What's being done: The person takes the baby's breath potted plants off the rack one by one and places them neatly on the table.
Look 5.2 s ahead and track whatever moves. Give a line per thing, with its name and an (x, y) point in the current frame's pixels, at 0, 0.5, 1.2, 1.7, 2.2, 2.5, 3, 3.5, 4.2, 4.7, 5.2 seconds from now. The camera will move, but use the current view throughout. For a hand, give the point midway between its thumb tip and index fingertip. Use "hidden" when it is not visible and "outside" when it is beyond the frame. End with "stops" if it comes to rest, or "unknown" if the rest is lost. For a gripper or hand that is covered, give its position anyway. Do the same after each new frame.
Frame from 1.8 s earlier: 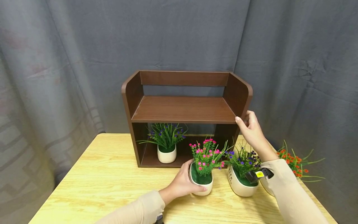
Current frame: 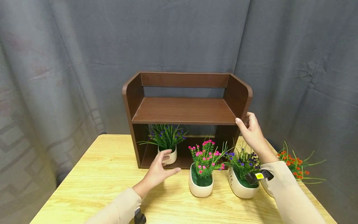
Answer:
purple-flowered plant in white pot: (167, 146) (167, 146) (167, 145) (167, 145) (167, 145) (167, 146) (167, 147) (165, 152) (162, 161) (157, 167) (155, 171)
left hand: (177, 161) (164, 156) (166, 152) (169, 149) (171, 150) (171, 149) (170, 152) (169, 158) (167, 170) (163, 179) (160, 184)

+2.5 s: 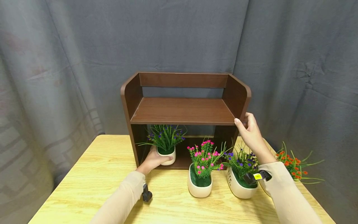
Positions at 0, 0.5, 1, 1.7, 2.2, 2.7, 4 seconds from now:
purple-flowered plant in white pot: (166, 146) (165, 148) (164, 153) (161, 162) (156, 168) (154, 172) (153, 173)
left hand: (169, 150) (169, 152) (168, 158) (166, 170) (161, 179) (159, 184) unknown

